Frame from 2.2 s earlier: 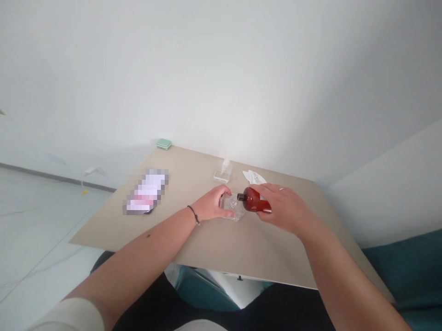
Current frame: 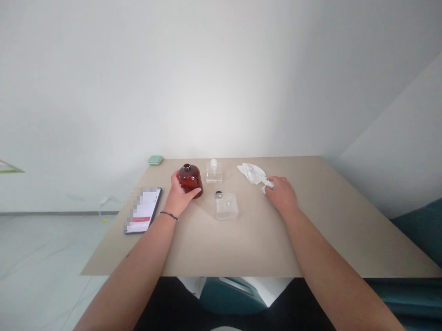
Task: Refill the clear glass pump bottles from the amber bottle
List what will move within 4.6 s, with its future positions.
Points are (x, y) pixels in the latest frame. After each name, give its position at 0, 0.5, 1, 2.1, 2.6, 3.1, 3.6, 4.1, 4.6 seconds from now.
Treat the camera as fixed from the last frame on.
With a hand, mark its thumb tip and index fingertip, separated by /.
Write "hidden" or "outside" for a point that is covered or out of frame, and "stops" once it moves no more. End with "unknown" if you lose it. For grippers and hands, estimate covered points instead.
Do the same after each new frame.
clear square glass bottle: (227, 207) (227, 207) (223, 205) (223, 206) (223, 208) (225, 211) (226, 210) (226, 211) (220, 200)
crumpled white tissue: (268, 185) (270, 177) (220, 194) (222, 200) (223, 200) (225, 202) (224, 203) (225, 198) (225, 192)
left hand: (199, 189)/(182, 170) (211, 204)/(197, 177) (233, 219)/(221, 180) (232, 218)/(224, 181) (230, 220)/(222, 181) (236, 230)/(225, 186) (231, 223)/(225, 186) (230, 222)/(222, 186) (227, 209)/(212, 183)
right hand: (268, 186)/(267, 180) (268, 178)/(266, 171) (228, 201)/(222, 195) (229, 204)/(221, 201) (230, 205)/(223, 204) (231, 206)/(223, 204) (231, 206)/(224, 204) (232, 200)/(228, 196) (235, 199)/(228, 195)

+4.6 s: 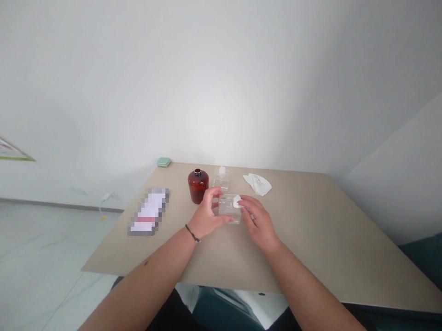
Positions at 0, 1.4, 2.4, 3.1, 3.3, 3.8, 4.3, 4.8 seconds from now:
clear square glass bottle: (229, 209) (230, 206) (232, 223) (231, 207) (229, 206) (232, 213) (232, 219) (233, 219)
crumpled white tissue: (238, 201) (240, 200) (245, 216) (240, 214) (240, 217) (256, 197) (248, 206) (248, 206)
left hand: (234, 219)/(221, 190) (238, 219)/(224, 193) (227, 238)/(234, 206) (234, 223)/(225, 195) (232, 219)/(222, 193) (232, 229)/(227, 201) (232, 235)/(230, 205) (232, 235)/(232, 206)
right hand: (242, 209)/(236, 205) (245, 204)/(235, 198) (234, 207)/(227, 209) (239, 203)/(223, 203) (237, 205)/(222, 213) (254, 196)/(253, 193) (253, 192)/(251, 192) (255, 192)/(260, 190)

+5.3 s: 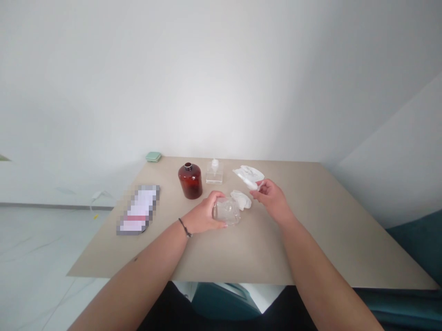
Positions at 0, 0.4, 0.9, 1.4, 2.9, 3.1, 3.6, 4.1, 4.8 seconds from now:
white pump head with tube: (253, 185) (253, 193) (230, 196) (223, 202) (230, 200) stops
right hand: (249, 190)/(255, 187) (256, 193)/(254, 187) (237, 199)/(230, 194) (226, 206)/(223, 198) stops

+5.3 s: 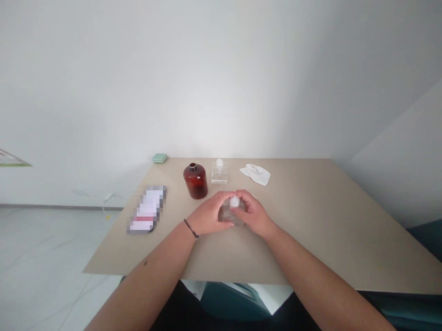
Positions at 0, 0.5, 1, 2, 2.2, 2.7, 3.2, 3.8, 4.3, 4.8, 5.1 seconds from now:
left hand: (233, 225)/(236, 194) (233, 225)/(238, 196) (233, 225)/(239, 196) (234, 226)/(240, 196) (234, 226)/(241, 195) (234, 227)/(240, 196) (234, 226)/(240, 196) (234, 225)/(241, 196) (235, 226)/(242, 197) (235, 226)/(241, 195) (238, 233)/(229, 184)

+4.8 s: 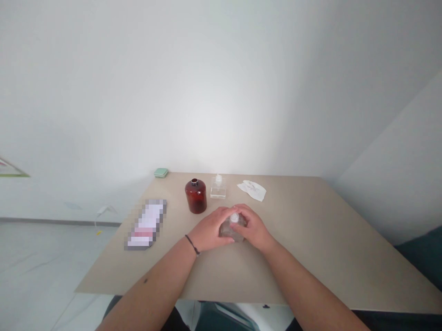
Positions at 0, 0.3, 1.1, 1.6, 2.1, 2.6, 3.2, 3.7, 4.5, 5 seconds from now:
clear square glass bottle: (232, 229) (234, 224) (233, 187) (232, 190) (233, 190) (237, 190) (234, 190) stops
white pump head with tube: (235, 218) (237, 214) (234, 176) (235, 179) (236, 179) (239, 180) (235, 180) stops
left hand: (233, 241)/(238, 210) (236, 248)/(227, 199) (229, 233)/(236, 212) (229, 233)/(236, 215) (228, 232)/(236, 217) (223, 224)/(231, 220) (223, 223)/(230, 219) (223, 223)/(231, 218) (200, 200)/(183, 189) (205, 198)/(186, 184)
right hand: (231, 223)/(230, 214) (234, 220)/(234, 213) (233, 179)/(233, 177) (233, 182)/(232, 180) (235, 183)/(236, 179) (236, 192)/(241, 179) (236, 193)/(237, 180) (235, 192)/(236, 178) (256, 192)/(252, 188) (241, 214)/(238, 208)

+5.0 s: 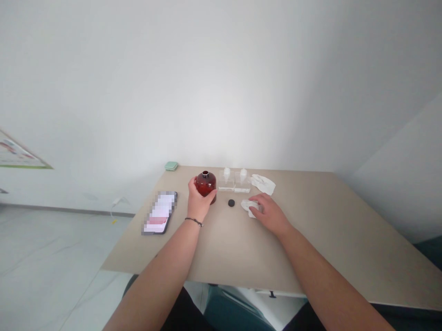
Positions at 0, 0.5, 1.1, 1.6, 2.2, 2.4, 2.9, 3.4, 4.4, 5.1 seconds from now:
amber bottle: (206, 186) (229, 216) (236, 225) (236, 204) (231, 199) (213, 196) (215, 197) (233, 205) stops
crumpled white tissue: (250, 207) (256, 191) (250, 193) (252, 190) (257, 194) (253, 210) (257, 211) stops
small black screw cap: (231, 202) (231, 202) (231, 202) (231, 202) (231, 202) (231, 202) (239, 197) (252, 198) stops
left hand: (215, 190)/(197, 177) (231, 212)/(232, 195) (238, 217)/(245, 207) (242, 215)/(233, 191) (236, 208)/(224, 187) (221, 196)/(204, 182) (222, 198)/(208, 183) (235, 217)/(235, 193) (240, 221)/(238, 195) (241, 220)/(238, 195)
right hand: (251, 207)/(247, 201) (258, 188)/(252, 185) (253, 201)/(247, 192) (249, 197)/(247, 185) (254, 195)/(254, 186) (248, 200)/(246, 202) (235, 199)/(234, 196) (253, 201)/(249, 194) (251, 198)/(251, 205) (251, 202)/(251, 202)

